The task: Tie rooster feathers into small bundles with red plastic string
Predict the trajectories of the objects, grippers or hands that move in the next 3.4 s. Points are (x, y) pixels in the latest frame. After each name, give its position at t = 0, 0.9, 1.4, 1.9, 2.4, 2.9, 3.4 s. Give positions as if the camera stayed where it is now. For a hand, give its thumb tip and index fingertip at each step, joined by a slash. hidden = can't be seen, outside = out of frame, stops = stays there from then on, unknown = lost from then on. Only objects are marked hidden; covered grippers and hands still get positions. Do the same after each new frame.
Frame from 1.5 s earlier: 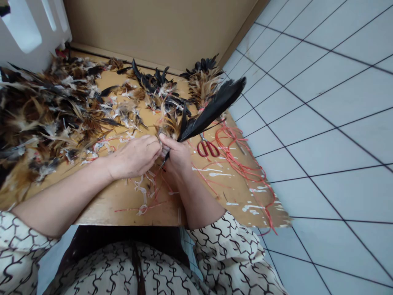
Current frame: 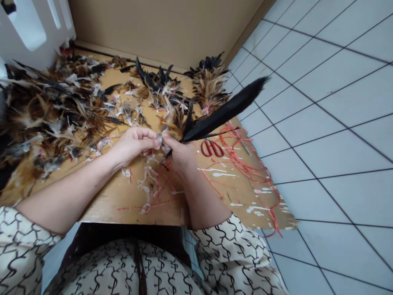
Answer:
bunch of long black feathers: (219, 117) (233, 122) (235, 124) (239, 127) (231, 126) (232, 125) (223, 121)
bunch of short brown feathers: (174, 129) (184, 125) (188, 124) (195, 122) (187, 127) (191, 123) (182, 124)
left hand: (162, 144)/(159, 144) (161, 148)/(159, 146) (160, 151)/(158, 148) (157, 163)/(147, 160) (160, 148)/(157, 150) (151, 152)/(140, 156) unknown
right hand: (159, 131)/(165, 133) (169, 124)/(176, 137) (170, 121)/(170, 131) (178, 118)/(177, 128) (168, 122)/(167, 132) (174, 118)/(172, 130) (165, 126)/(164, 134)

